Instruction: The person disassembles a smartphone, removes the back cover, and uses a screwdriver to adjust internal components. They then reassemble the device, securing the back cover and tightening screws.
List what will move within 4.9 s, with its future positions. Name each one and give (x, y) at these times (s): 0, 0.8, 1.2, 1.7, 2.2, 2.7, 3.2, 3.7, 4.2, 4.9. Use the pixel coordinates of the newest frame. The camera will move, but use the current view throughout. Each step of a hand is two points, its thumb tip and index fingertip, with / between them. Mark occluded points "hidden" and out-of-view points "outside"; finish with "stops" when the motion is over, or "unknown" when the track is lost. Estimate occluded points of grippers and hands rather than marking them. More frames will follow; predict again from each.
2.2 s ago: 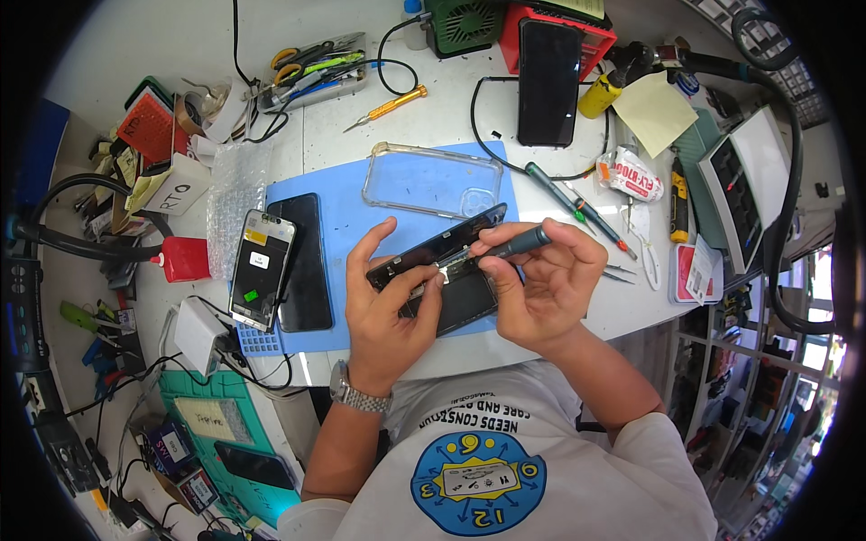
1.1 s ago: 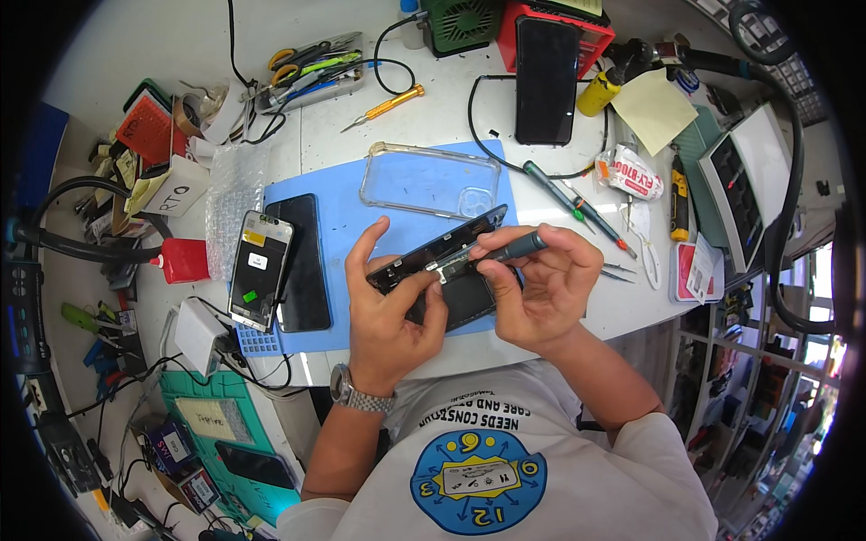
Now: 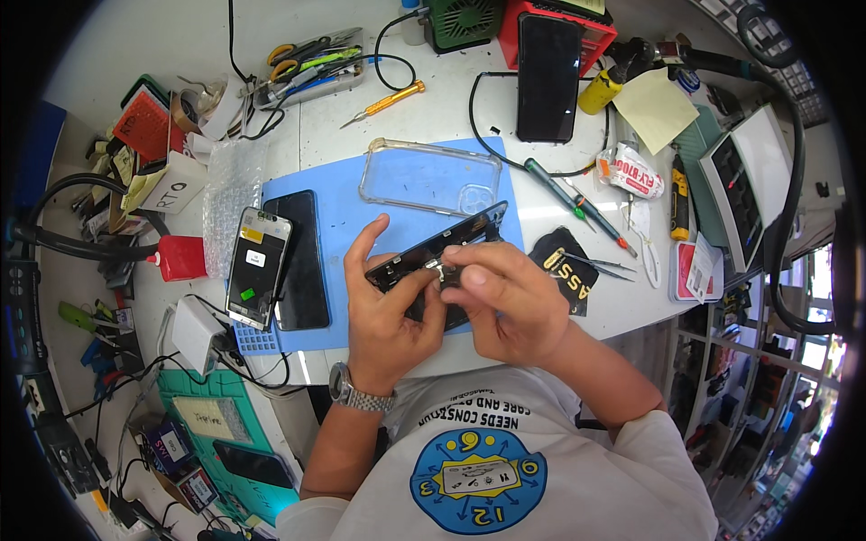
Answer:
dark teal precision screwdriver: (453, 273) (451, 263) (450, 258) (452, 267) (453, 268) (476, 184) (494, 113) (469, 108) (465, 110) (506, 242)
left hand: (430, 285)/(433, 268) (423, 291)/(430, 271) (414, 283)/(421, 265) (416, 282)/(422, 266) (414, 281)/(420, 265) (412, 280)/(419, 264) (416, 282)/(423, 270) (421, 284)/(427, 274) (424, 286)/(428, 274) (436, 289)/(422, 272)
right hand: (466, 292)/(458, 264) (454, 284)/(434, 259) (450, 278)/(446, 252) (448, 280)/(454, 251) (452, 279)/(452, 251) (446, 278)/(446, 251) (478, 130)/(520, 72) (458, 117)/(489, 68) (453, 121)/(483, 74) (484, 261)/(550, 210)

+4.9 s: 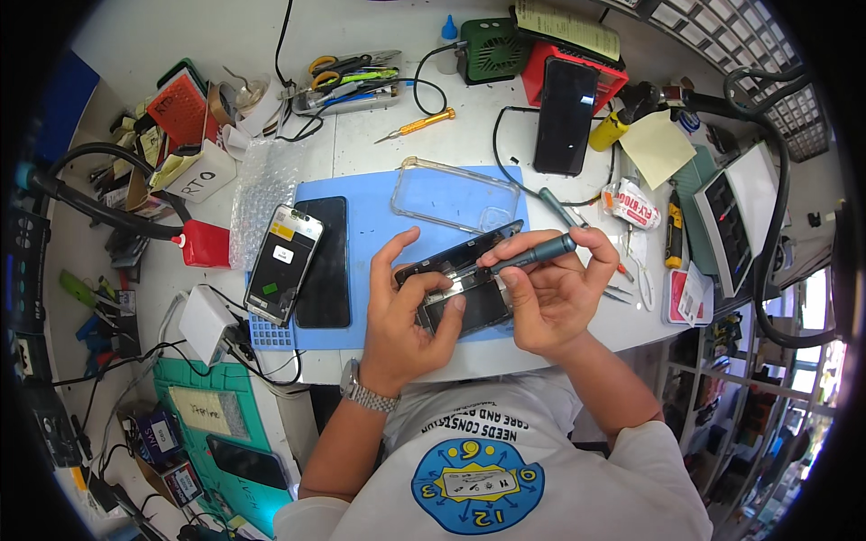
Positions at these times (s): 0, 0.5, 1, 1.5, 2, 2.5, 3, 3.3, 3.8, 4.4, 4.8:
black smartphone under repair: (463, 281) (464, 282) (464, 282) (463, 281) (462, 281) (463, 281) (461, 282) (454, 280) (452, 282) (442, 273) (447, 278)
dark teal precision screwdriver: (525, 257) (523, 263) (523, 262) (523, 260) (521, 260) (520, 260) (519, 261) (487, 274) (481, 273) (474, 278) (469, 282)
left hand: (454, 298)/(443, 282) (451, 291)/(444, 281) (452, 290)/(446, 280) (451, 289)/(447, 280) (452, 289)/(447, 279) (452, 288)/(447, 279) (441, 294)/(445, 277) (425, 300)/(431, 281) (431, 304)/(433, 289) (436, 297)/(433, 290) (437, 300)/(432, 294)

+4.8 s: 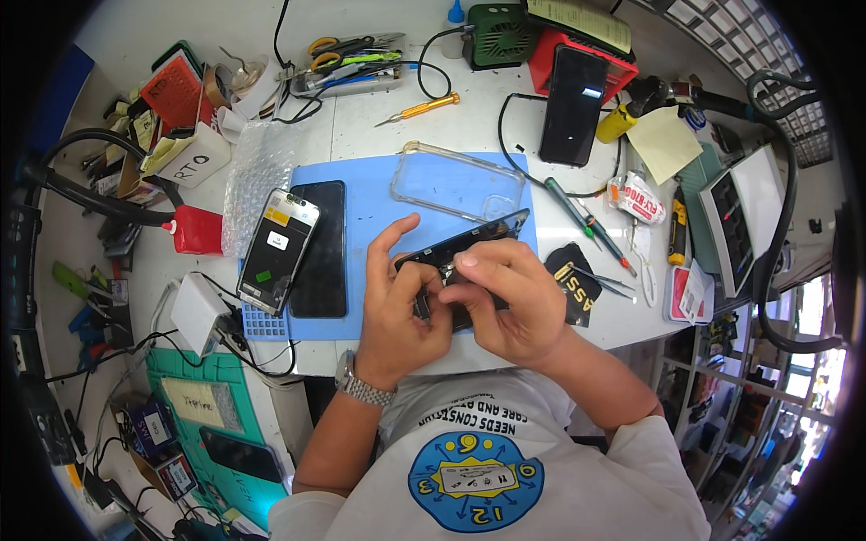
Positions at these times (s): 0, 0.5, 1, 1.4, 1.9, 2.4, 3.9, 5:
black smartphone under repair: (448, 268) (452, 270) (463, 278) (473, 274) (471, 275) (464, 273) stops
dark teal precision screwdriver: (472, 273) (466, 278) (527, 230) (501, 132) (534, 133) (534, 257) (530, 257) (514, 242)
left hand: (436, 291)/(432, 284) (435, 292)/(431, 286) (428, 292)/(429, 288) (430, 297)/(432, 290) (430, 292)/(437, 280) (457, 294)/(447, 275) (457, 288)/(451, 276) (452, 293)/(442, 282)
right hand: (461, 283)/(460, 258) (464, 287)/(463, 263) (495, 245)/(546, 195) (489, 138)/(516, 97) (515, 143)/(560, 98) (511, 270)/(572, 237) (504, 270)/(565, 235) (493, 255)/(543, 217)

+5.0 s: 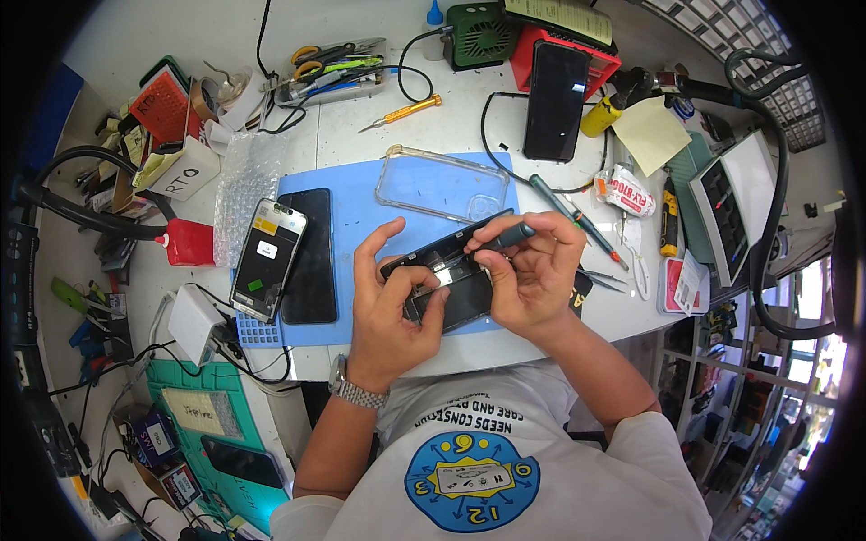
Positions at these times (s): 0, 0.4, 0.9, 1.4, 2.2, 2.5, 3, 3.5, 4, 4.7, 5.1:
black smartphone under repair: (451, 273) (445, 272) (440, 267) (428, 271) (444, 271) (457, 271) (460, 283) (449, 282) (455, 278) (471, 324) (496, 417)
dark teal precision screwdriver: (499, 241) (464, 255) hidden hidden (497, 247) (602, 149) (601, 173) stops
left hand: (441, 294)/(430, 284) (440, 292)/(430, 282) (437, 292)/(428, 279) (431, 290)/(426, 279) (434, 292)/(419, 287) (434, 288)/(424, 288) (431, 304)/(427, 310) (425, 333)/(425, 341) (466, 322)/(447, 220) (485, 365)/(473, 288) (490, 451)/(494, 368)
right hand: (479, 255)/(526, 215) (469, 269)/(462, 246) (470, 256)/(456, 233) (464, 268)/(453, 241) (485, 254)/(517, 226) (599, 168)/(599, 131) (509, 228)/(503, 170) (495, 299)/(462, 241) (493, 293)/(468, 237) (513, 359)/(534, 267) (511, 444)/(540, 355)

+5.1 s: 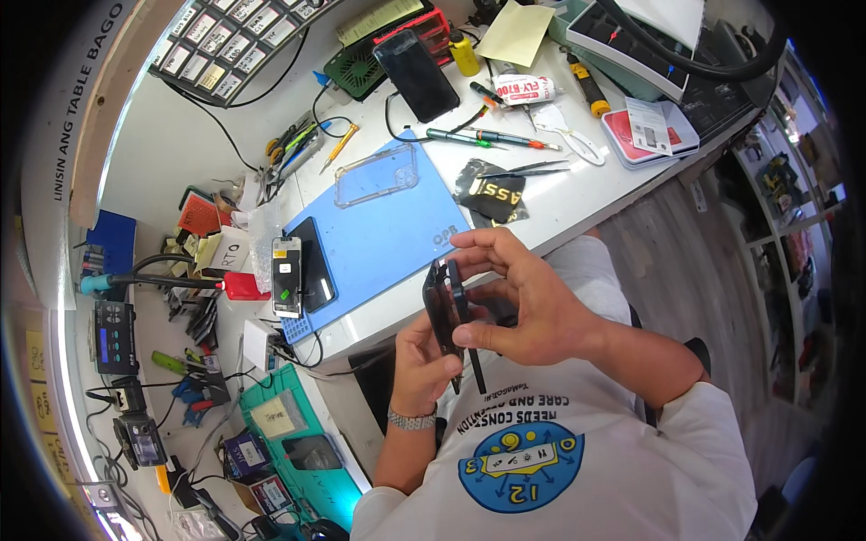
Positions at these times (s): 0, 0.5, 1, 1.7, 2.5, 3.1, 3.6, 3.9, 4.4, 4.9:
black smartphone under repair: (449, 322) (458, 319) (467, 319) (467, 329) (454, 319) (447, 313) (441, 316) (442, 321) stops
left hand: (462, 363)/(459, 289) (479, 379)/(464, 290) (489, 348)/(451, 288) (442, 324)/(448, 294) (411, 333)/(428, 287) (417, 344)/(416, 289) (420, 353)/(408, 292) (414, 359)/(406, 296) (419, 358)/(402, 303) (425, 351)/(408, 299)
right hand: (460, 341)/(450, 246) (466, 358)/(460, 261) (480, 319)/(461, 261) (481, 299)/(463, 262) (472, 359)/(446, 301) (476, 352)/(438, 300) (474, 356)/(429, 306) (476, 361)/(427, 315) stops

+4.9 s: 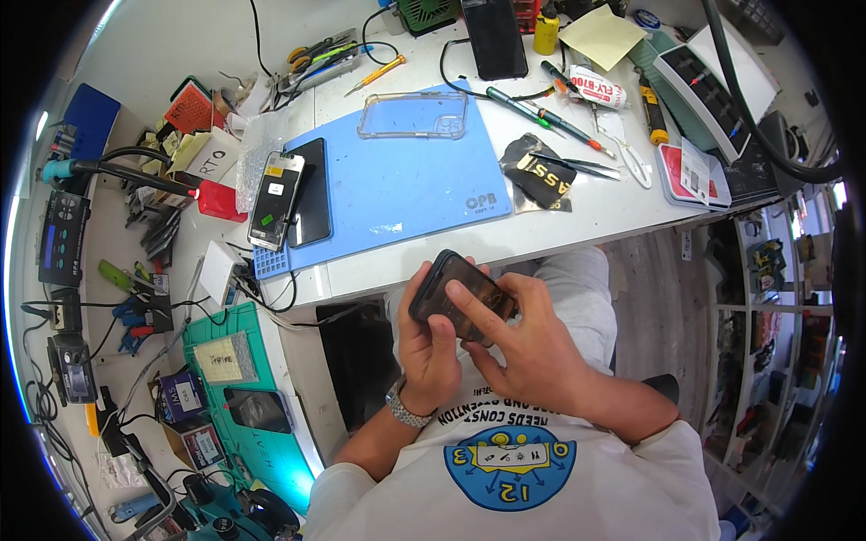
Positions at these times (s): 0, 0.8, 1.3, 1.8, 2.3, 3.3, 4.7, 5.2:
black smartphone under repair: (459, 299) (462, 320) (478, 338) (483, 344) (490, 340) (501, 302) (521, 286) (506, 322)
left hand: (437, 325)/(424, 261) (432, 327)/(438, 286) (442, 325)/(461, 301) (452, 312)/(476, 304) (461, 310)/(487, 295) (491, 332)/(495, 297) (498, 343)/(491, 297) (498, 327)/(496, 304)
right hand: (479, 348)/(447, 291) (483, 329)/(480, 272) (493, 312)/(493, 297) (492, 311)/(497, 301) (497, 288)/(501, 285) (517, 303)/(506, 287) (505, 314)/(522, 279) (504, 323)/(505, 309)

